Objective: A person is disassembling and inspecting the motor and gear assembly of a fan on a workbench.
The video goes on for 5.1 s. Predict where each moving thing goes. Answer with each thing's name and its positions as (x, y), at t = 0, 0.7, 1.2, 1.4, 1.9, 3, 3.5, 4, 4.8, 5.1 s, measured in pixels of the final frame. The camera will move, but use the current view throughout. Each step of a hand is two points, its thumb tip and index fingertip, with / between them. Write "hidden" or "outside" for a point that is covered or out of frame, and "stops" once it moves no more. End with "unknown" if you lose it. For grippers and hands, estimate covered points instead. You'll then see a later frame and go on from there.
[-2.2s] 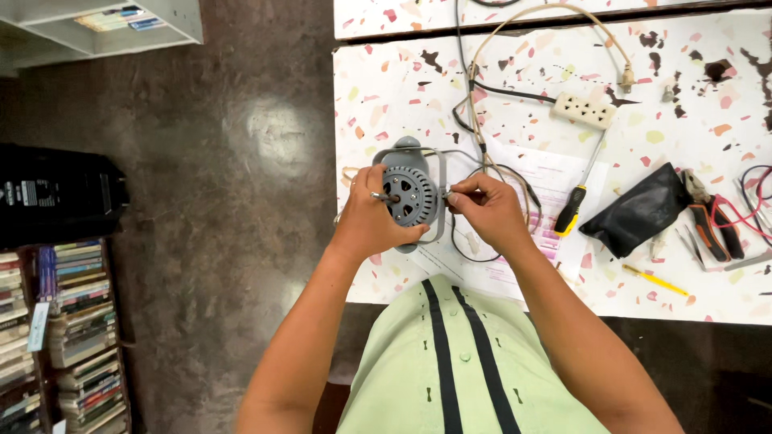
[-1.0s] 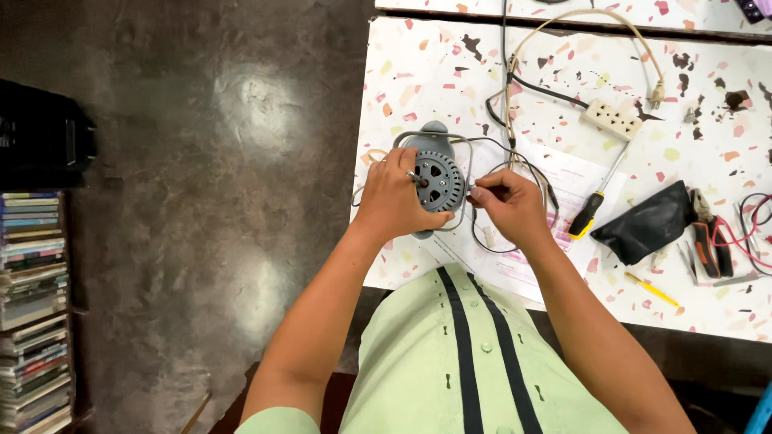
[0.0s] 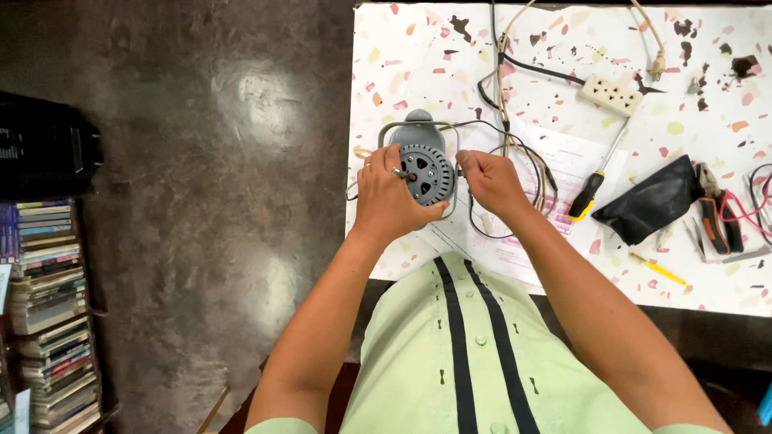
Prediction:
gray fan motor with bracket and base: (422, 172) (415, 168) (435, 175) (448, 175) (447, 180) (464, 181) (453, 177) (414, 178) stops
left hand: (445, 206)/(398, 148) (432, 208)/(392, 125) (396, 204)/(396, 179) (417, 207)/(409, 173) (425, 200)/(429, 189) (432, 184)/(440, 185) (415, 174)/(409, 151) (398, 156)/(391, 137) (398, 180)/(398, 180) (350, 173)/(382, 173)
right hand: (463, 152)/(466, 182) (402, 190)/(406, 137) (455, 156)/(456, 178) (487, 158)/(484, 182) (472, 174)/(472, 196) (509, 196)/(497, 198) (571, 164)/(559, 139) (452, 193)/(458, 160) stops

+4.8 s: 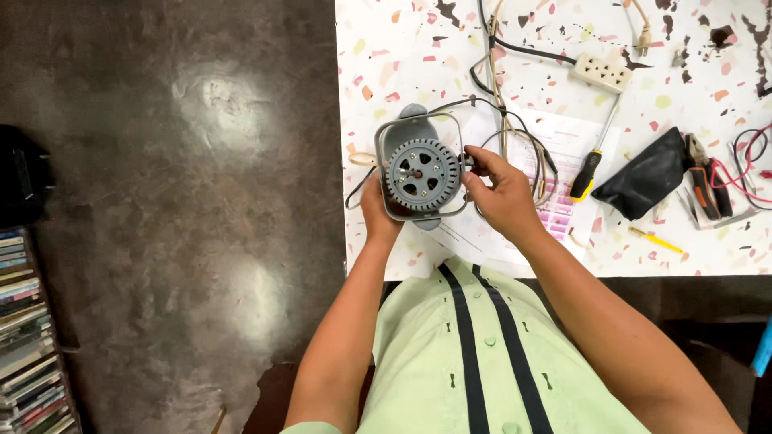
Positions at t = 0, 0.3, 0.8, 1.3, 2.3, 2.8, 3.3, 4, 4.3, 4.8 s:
gray fan motor with bracket and base: (420, 170) (419, 168) (422, 171) (416, 169) (422, 169) (420, 171) (413, 173) (398, 183) (407, 187) (421, 178)
small silver bolt: (467, 162) (467, 162) (469, 161) (469, 160) (468, 156) (461, 159) (459, 163) (448, 179) (461, 187) (464, 177)
left hand: (403, 174)/(402, 175) (355, 171)/(386, 168) (427, 188)/(393, 167) (418, 186)/(386, 168) (433, 178)/(389, 139) (455, 219)/(404, 137) (439, 210)/(404, 143) (413, 219)/(387, 154) (409, 230)/(412, 153) (437, 220)/(428, 142)
right hand: (467, 177)/(471, 149) (465, 179)/(470, 149) (475, 164)/(472, 149) (478, 167)/(472, 150) (477, 157)/(468, 145) (471, 164)/(470, 149) (467, 168)/(461, 154) (453, 183)/(453, 173) (465, 187)/(465, 176) (470, 178)/(469, 170)

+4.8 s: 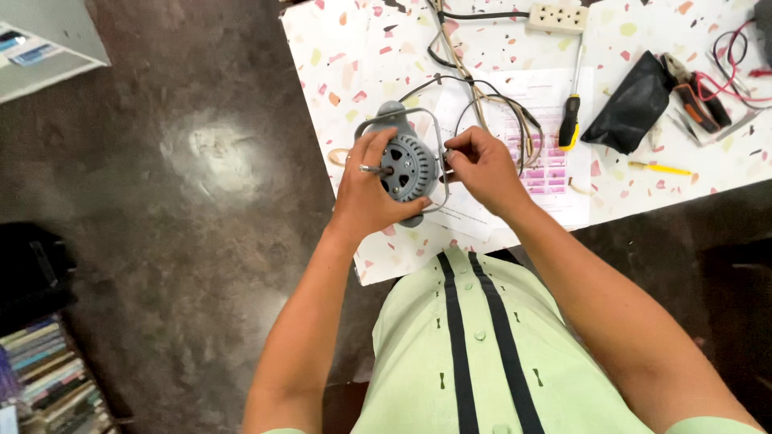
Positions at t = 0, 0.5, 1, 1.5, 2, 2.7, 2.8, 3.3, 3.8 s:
gray fan motor with bracket and base: (402, 165) (469, 123) (495, 113) (483, 131) stops
small silver bolt: (445, 156) (502, 123) (517, 123) (501, 145) (499, 142) (497, 139) (496, 140) (492, 141) (483, 147)
left hand: (428, 202)/(398, 128) (484, 166)/(472, 80) (503, 160)/(501, 72) (484, 180)/(486, 97) (482, 181)/(488, 96) (484, 178)/(484, 94) stops
right hand: (452, 154)/(448, 147) (510, 121)/(507, 113) (523, 127)/(523, 114) (504, 153)/(507, 138) (504, 147)/(506, 133) (506, 141)/(502, 134) (504, 142)/(501, 135) (502, 143)/(496, 141) (501, 128)/(486, 168)

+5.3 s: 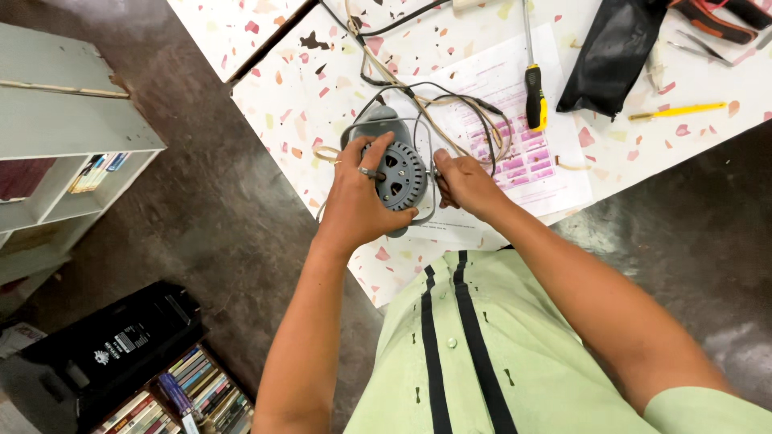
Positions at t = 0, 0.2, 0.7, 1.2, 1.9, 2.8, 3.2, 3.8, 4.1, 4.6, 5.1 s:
small silver bolt: (435, 171) (434, 171) (436, 173) (435, 178) (441, 178) (439, 169) (429, 167) (418, 168) (420, 171) hidden hidden
left hand: (411, 217)/(391, 136) (411, 217)/(389, 136) (415, 216)/(394, 135) (414, 218)/(394, 137) (417, 218)/(398, 136) (421, 213)/(394, 131) (416, 210)/(386, 131) (405, 210)/(375, 131) (398, 213)/(373, 131) (390, 214)/(385, 126) (371, 207)/(343, 204)
right hand: (434, 151)/(450, 195) (441, 165)/(439, 172) (444, 171)/(439, 171) (438, 173)/(439, 181) (440, 150)/(454, 196) (438, 152)/(444, 190) (433, 148)/(440, 167) (428, 152)/(442, 171) (489, 139)/(489, 131) (393, 183)/(357, 126) (375, 164)/(373, 120)

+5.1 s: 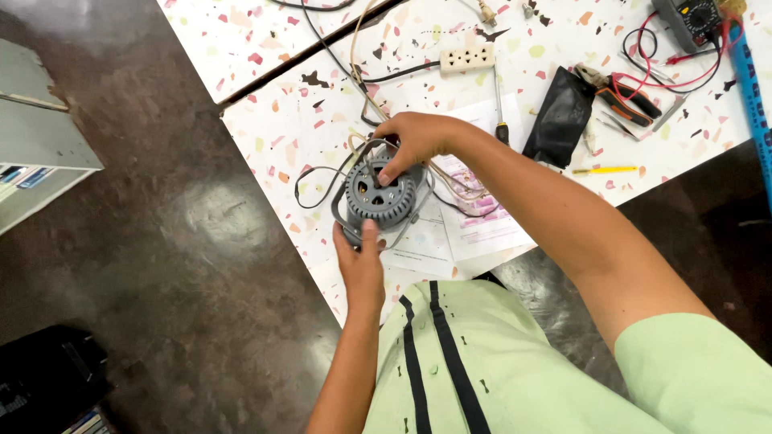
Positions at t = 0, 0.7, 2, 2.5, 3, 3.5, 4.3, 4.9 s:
gray fan motor with bracket and base: (381, 190) (371, 180) (378, 180) (378, 182) (376, 179) (368, 184) (341, 214) (340, 211)
small silver bolt: hidden hidden hidden (534, 7) (480, 63) (425, 160) (355, 200) (355, 200)
left hand: (372, 221)/(338, 220) (349, 122)/(352, 127) (357, 157)/(349, 136) (354, 159)/(347, 133) (357, 160)/(345, 133) (352, 163)/(332, 133) (292, 223)/(289, 214) (301, 210)/(292, 206)
right hand: (378, 183)/(372, 147) (405, 192)/(402, 184) (533, 27)/(523, 4) (528, 13)/outside (488, 67)/(486, 62) (433, 168)/(426, 154) (365, 202)/(356, 193) (367, 200)/(357, 196)

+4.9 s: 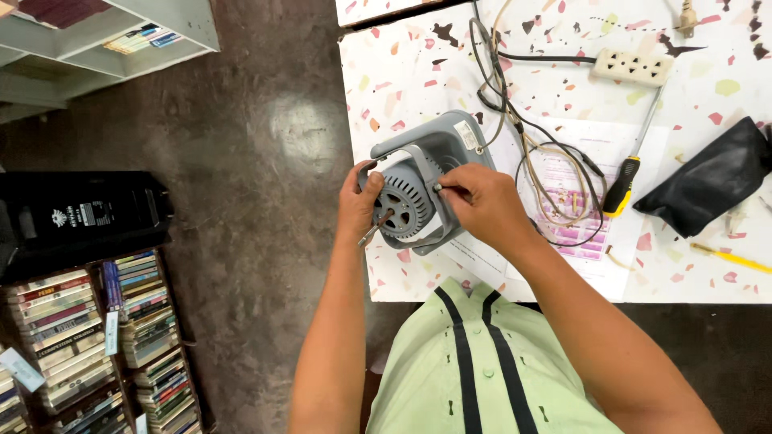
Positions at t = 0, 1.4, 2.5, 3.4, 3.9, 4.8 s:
gray fan motor with bracket and base: (416, 187) (440, 177) (445, 181) (458, 185) (464, 184) (472, 188)
small silver bolt: (438, 187) (487, 165) (471, 176) (492, 181) (490, 178) (498, 183)
left hand: (379, 172)/(372, 163) (402, 162)/(392, 125) (457, 210)/(422, 150) (476, 217)/(451, 151) (479, 214)/(452, 152) (486, 216)/(462, 152)
right hand: (449, 190)/(441, 182) (491, 170)/(496, 159) (474, 181)/(479, 168) (503, 175)/(503, 155) (497, 179)/(492, 176) (498, 158)/(500, 211)

